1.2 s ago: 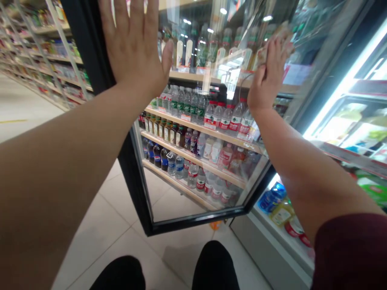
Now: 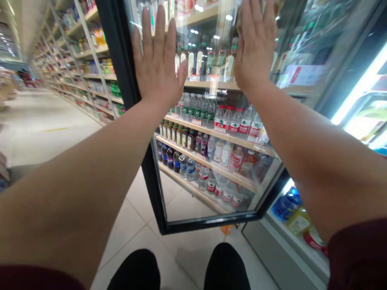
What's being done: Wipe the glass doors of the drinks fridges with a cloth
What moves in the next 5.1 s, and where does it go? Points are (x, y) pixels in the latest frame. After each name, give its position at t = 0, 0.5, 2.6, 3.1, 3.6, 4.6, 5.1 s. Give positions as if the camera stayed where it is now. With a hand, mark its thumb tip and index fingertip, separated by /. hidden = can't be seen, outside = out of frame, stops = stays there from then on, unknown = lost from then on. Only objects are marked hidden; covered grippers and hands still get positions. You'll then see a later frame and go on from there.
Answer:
patterned cleaning cloth: (259, 16) (303, 36) (260, 87) (254, 92) (266, 71) (262, 28) (238, 28)
black-framed glass fridge door: (219, 97) (220, 97) hidden hidden (219, 99) (240, 76) (238, 76)
left hand: (189, 62)/(177, 16) (182, 72)/(174, 15) unknown
right hand: (249, 38)/outside (287, 55)/(298, 28) (250, 97)/(247, 74) (251, 97)/(248, 77) (250, 97)/(249, 74) (239, 55)/(239, 14) (223, 55)/(221, 8)

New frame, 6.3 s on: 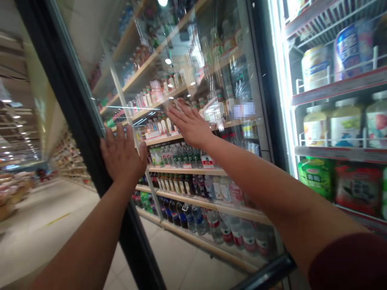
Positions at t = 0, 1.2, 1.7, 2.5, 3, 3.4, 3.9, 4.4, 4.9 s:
patterned cleaning cloth: (179, 109) (198, 106) (183, 135) (181, 135) (189, 119) (184, 124) (166, 156) (179, 160) (169, 162)
black-framed glass fridge door: (178, 129) (189, 135) (190, 134) stops
left hand: (144, 143)/(128, 125) (171, 206)/(179, 172) unknown
right hand: (184, 122)/(169, 108) (191, 127)/(182, 109) (185, 152)/(169, 140) (183, 151)/(170, 139) (182, 143)/(171, 126) (173, 147)/(166, 127) (196, 155)/(191, 138) (196, 159)/(196, 141) (192, 167)/(185, 152)

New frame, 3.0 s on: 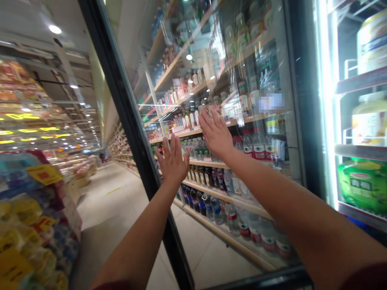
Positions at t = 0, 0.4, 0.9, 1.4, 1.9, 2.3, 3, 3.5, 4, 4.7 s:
patterned cleaning cloth: (210, 114) (204, 119) (188, 147) (200, 151) (191, 152) (192, 151) (189, 149) (186, 142) (166, 118) (181, 128)
left hand: (187, 152)/(178, 136) (187, 154)/(179, 138) (198, 161)/(197, 153) (205, 160)/(204, 144) (192, 162)/(196, 147) (190, 161)/(201, 151) (190, 158)/(197, 144) (190, 155)/(193, 139) (178, 131)/(175, 114) (188, 139)/(188, 122)
right hand: (203, 136)/(193, 121) (194, 139)/(189, 121) (215, 148)/(211, 131) (215, 152)/(215, 134) (211, 159)/(205, 145) (212, 158)/(206, 145) (212, 158)/(206, 145) (199, 145)/(195, 128) stops

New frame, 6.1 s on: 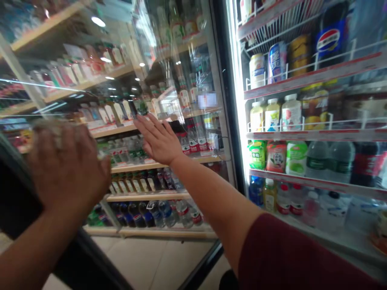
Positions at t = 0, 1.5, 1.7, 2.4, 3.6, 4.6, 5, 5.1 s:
patterned cleaning cloth: hidden (97, 180) (108, 187) (90, 170) (106, 178) (92, 168) (65, 140) (108, 157)
black-framed glass fridge door: (133, 125) (121, 141) (121, 142) (123, 141) (145, 145) (142, 142) stops

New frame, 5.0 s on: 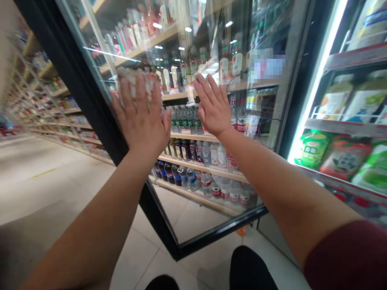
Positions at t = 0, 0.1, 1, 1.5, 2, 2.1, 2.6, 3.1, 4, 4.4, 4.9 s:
patterned cleaning cloth: (138, 86) (166, 111) (183, 117) (162, 84) (132, 58) (149, 69) (149, 69) (166, 41) (197, 37) (202, 53) (225, 63)
black-framed glass fridge door: (190, 103) (190, 103) (190, 102) (190, 102) (191, 102) (190, 104) (189, 104) (196, 105) (199, 110) (197, 112) (195, 113)
left hand: (176, 120)/(165, 91) (185, 128)/(180, 103) (188, 128)/(191, 103) (184, 112)/(183, 83) (172, 89)/(160, 58) (175, 94)/(165, 62) (154, 88)/(121, 34) (170, 93)/(152, 54) (171, 97)/(152, 53) (171, 89)/(152, 53) (176, 92)/(149, 48)
right hand: (200, 105)/(190, 83) (199, 105)/(191, 82) (203, 101)/(196, 79) (203, 102)/(196, 80) (202, 102)/(197, 77) (202, 100)/(198, 77) (155, 113)/(145, 96) (176, 75)/(164, 49) (194, 66)/(193, 49) (200, 86)/(193, 59) (214, 92)/(213, 66)

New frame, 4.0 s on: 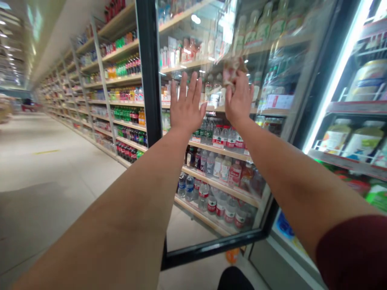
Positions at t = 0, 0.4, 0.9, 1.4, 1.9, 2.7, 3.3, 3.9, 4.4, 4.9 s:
patterned cleaning cloth: (234, 72) (235, 82) (251, 92) (221, 98) (252, 99) (248, 107) (244, 126) (222, 133) (227, 129) (237, 113)
left hand: (208, 107)/(203, 76) (211, 101)/(203, 76) (213, 104)/(203, 73) (216, 102)/(205, 74) (220, 101)/(208, 72) (223, 102)/(211, 71) (221, 101)/(213, 71) (233, 103)/(213, 71) (213, 132)/(205, 103) (203, 162)/(198, 136)
right hand: (227, 89)/(228, 78) (228, 104)/(227, 85) (238, 110)/(240, 92) (227, 118)/(222, 100) (238, 117)/(239, 99) (236, 125)/(239, 105) (239, 145)/(236, 128) (229, 148)/(220, 132) (224, 149)/(219, 131) (229, 135)/(227, 117)

